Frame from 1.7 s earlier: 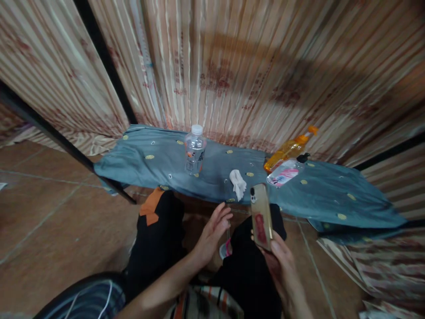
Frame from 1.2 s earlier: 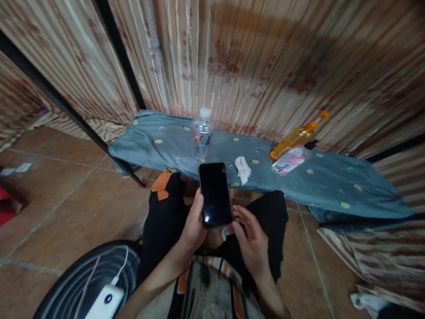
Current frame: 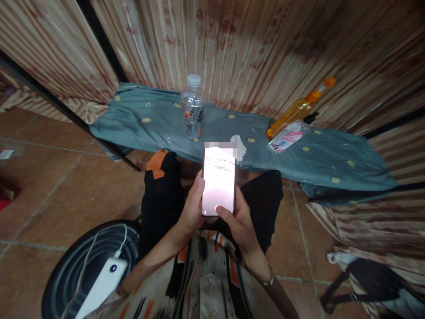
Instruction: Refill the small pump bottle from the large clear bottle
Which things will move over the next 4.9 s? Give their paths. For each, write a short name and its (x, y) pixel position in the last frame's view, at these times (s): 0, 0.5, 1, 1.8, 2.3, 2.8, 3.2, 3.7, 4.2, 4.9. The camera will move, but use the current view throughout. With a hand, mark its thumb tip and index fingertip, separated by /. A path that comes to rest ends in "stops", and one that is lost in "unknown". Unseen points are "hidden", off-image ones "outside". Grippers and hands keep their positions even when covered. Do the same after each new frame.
smartphone in a gold-tinted case: (219, 181) (219, 183) (218, 183) (219, 181) (218, 181) (223, 186) (226, 188) (227, 188) (227, 189) (218, 184)
left hand: (201, 175)/(213, 168) (199, 178)/(215, 170) (199, 177)/(213, 169) (199, 178)/(213, 170) (197, 177)/(212, 169) (202, 182)/(217, 173) (208, 185)/(221, 176) (214, 189)/(223, 177) (212, 188)/(223, 178) (199, 179)/(213, 174)
right hand: (217, 206)/(222, 181) (249, 180)/(243, 178) (230, 193)/(224, 176) (223, 196)/(220, 180) (225, 197)/(222, 179) (238, 182)/(235, 162) (227, 180)/(231, 161) (225, 179)/(232, 162) (227, 179)/(232, 163) (226, 192)/(221, 179)

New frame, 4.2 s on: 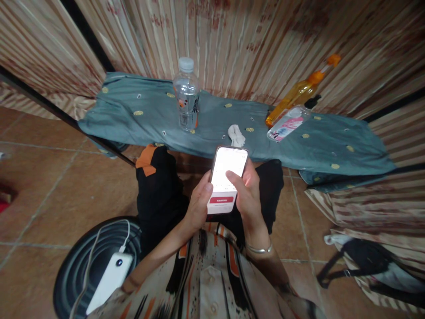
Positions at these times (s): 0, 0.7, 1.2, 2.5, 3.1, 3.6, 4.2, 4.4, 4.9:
smartphone in a gold-tinted case: (226, 181) (217, 176) (218, 177) (219, 176) (220, 176) (217, 175) (214, 168) stops
left hand: (211, 180)/(222, 169) (197, 172)/(212, 166) (196, 173)/(211, 166) (200, 175)/(211, 167) (208, 178)/(215, 166) (200, 174)/(209, 166) (197, 168)/(206, 161) stops
right hand: (226, 171)/(231, 153) (226, 184)/(220, 170) (227, 183)/(220, 174) (226, 185)/(221, 174) (228, 184)/(223, 173) (225, 186)/(220, 171) (224, 197)/(220, 180) (225, 197)/(221, 180) (227, 195)/(222, 180)

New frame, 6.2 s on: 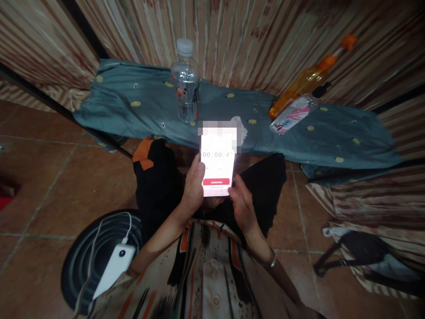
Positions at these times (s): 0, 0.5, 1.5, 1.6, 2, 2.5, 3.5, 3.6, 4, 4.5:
left hand: (198, 162)/(210, 156) (198, 161)/(209, 154) (205, 167)/(218, 158) (203, 166)/(216, 157) (197, 164)/(211, 157) (197, 163)/(211, 156) (195, 165)/(209, 158) (196, 165)/(211, 159) (200, 165)/(213, 163) (199, 166)/(213, 166)
right hand: (227, 187)/(221, 176) (231, 186)/(226, 170) (222, 175)/(230, 157) (225, 176)/(229, 158) (229, 178)/(221, 169) (228, 178)/(219, 171) (226, 180)/(220, 176) (224, 181)/(220, 176) (220, 181)/(220, 174) (224, 180)/(220, 177)

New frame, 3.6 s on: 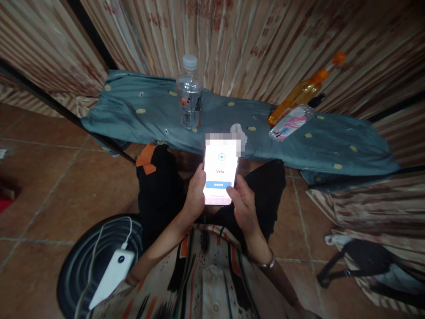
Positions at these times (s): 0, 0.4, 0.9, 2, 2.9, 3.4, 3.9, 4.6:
left hand: (199, 169)/(213, 165) (202, 170)/(215, 168) (201, 170)/(215, 171) (211, 174)/(222, 171) (208, 173)/(219, 170) (196, 169)/(210, 162) (199, 170)/(214, 166) (196, 169)/(210, 165)
right hand: (226, 186)/(221, 180) (222, 186)/(222, 179) (225, 184)/(222, 182) (226, 159)/(236, 141) (230, 158)/(235, 141) (226, 178)/(218, 171) (227, 178)/(218, 171) (226, 188)/(220, 177)

